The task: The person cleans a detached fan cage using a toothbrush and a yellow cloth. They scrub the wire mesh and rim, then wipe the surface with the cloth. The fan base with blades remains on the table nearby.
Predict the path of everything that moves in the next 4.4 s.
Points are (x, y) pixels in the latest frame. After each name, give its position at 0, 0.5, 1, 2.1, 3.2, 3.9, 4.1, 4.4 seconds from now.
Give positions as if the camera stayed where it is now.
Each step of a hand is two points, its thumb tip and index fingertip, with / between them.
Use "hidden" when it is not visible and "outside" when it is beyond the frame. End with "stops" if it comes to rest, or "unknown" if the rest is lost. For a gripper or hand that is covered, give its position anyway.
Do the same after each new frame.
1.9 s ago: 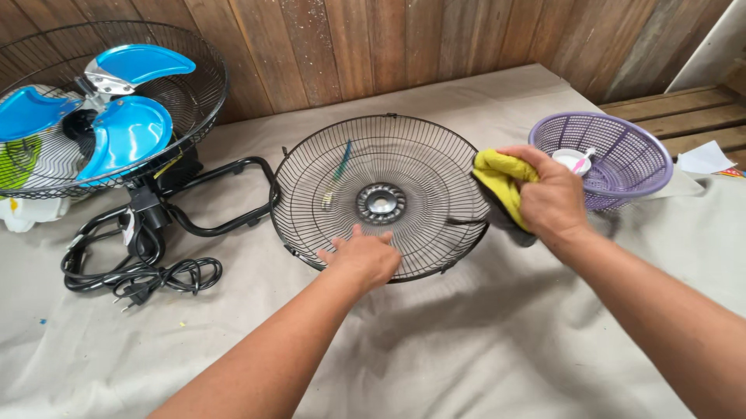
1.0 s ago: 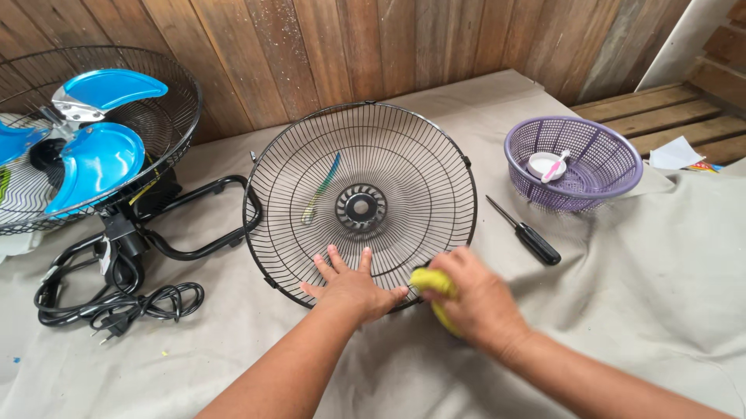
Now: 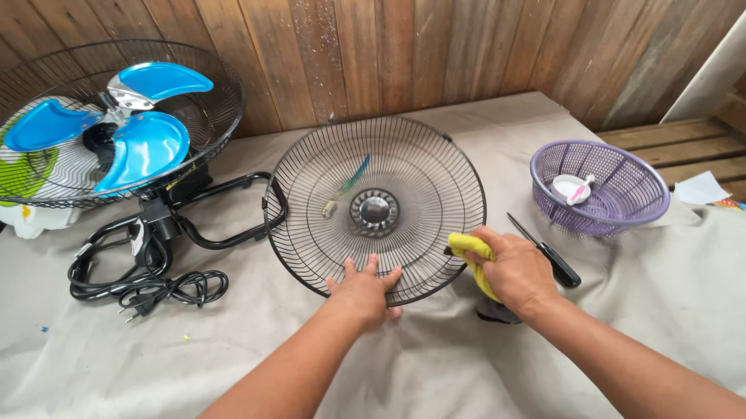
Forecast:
black wire fan cage: (375, 211) (372, 212) (382, 218) (366, 238) (371, 232) stops
yellow and dark grey cloth: (476, 265) (445, 293) (435, 311) (452, 322) (443, 314) (481, 275) (431, 325) (477, 276)
left hand: (399, 319)/(401, 266) (389, 320)/(395, 275) (376, 323)/(391, 282) (395, 311)/(364, 266) (388, 317)/(363, 265) stops
right hand: (461, 253)/(467, 244) (438, 283)/(440, 261) (429, 294)/(434, 278) (433, 296)/(439, 283) (437, 295)/(438, 275) (467, 264)/(472, 250) (429, 313)/(427, 289) (466, 268)/(467, 255)

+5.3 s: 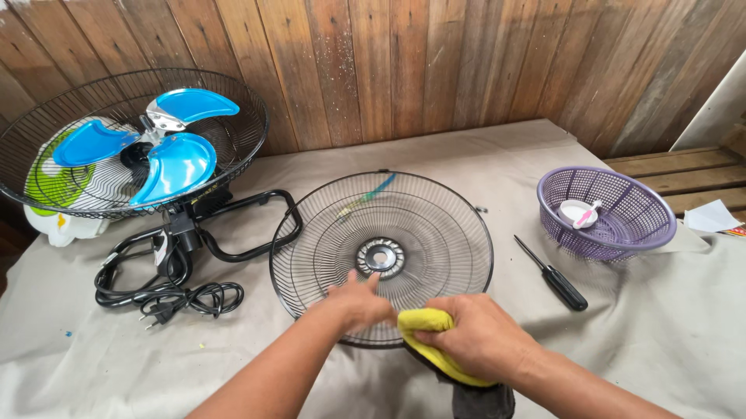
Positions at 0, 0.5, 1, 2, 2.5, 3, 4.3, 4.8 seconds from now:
yellow and dark grey cloth: (441, 350) (465, 311) (472, 299) (484, 277) (487, 271) (489, 278) (463, 230) (463, 230)
left hand: (396, 324)/(366, 275) (409, 330)/(356, 275) (404, 332)/(357, 274) (399, 340)/(359, 270) (397, 340)/(358, 269) (399, 334)/(358, 269) (392, 346)/(373, 272) (392, 345)/(372, 269)
right hand: (424, 325)/(425, 315) (470, 304)/(452, 276) (460, 288)/(460, 277) (471, 268)/(474, 253) (471, 261)/(475, 252) (470, 269)/(476, 258) (461, 232)/(465, 221) (464, 229)/(460, 218)

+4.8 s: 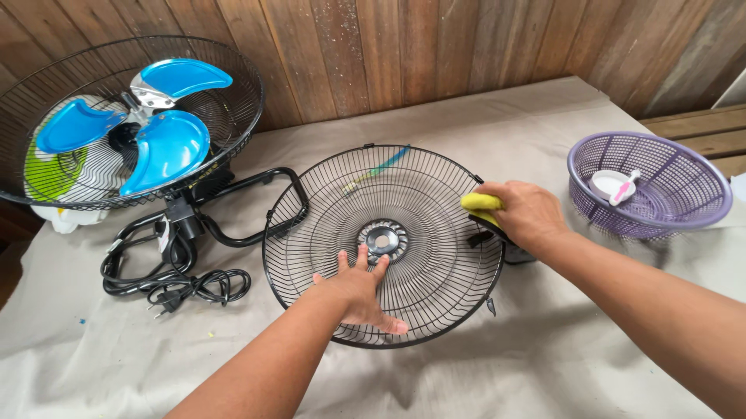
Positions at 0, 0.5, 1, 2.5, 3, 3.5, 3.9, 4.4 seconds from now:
black wire fan cage: (382, 242) (389, 241) (391, 240) (398, 254) (367, 160) (277, 117) (161, 116) (122, 135)
yellow and dark grey cloth: (485, 213) (453, 220) (404, 241) (508, 168) (549, 214) stops
left hand: (406, 336)/(383, 253) (400, 338)/(387, 252) (397, 340)/(370, 243) (369, 364)/(375, 338) (310, 173)/(312, 184) (124, 179)/(147, 183) (42, 233)/(58, 230) (34, 249)/(48, 233)
right hand: (484, 208)/(479, 195) (450, 230)/(454, 214) (430, 252)/(416, 236) (507, 178)/(512, 153) (548, 160)/(534, 180) (421, 168)/(413, 193) (326, 169)/(340, 151) (286, 154)/(302, 128)

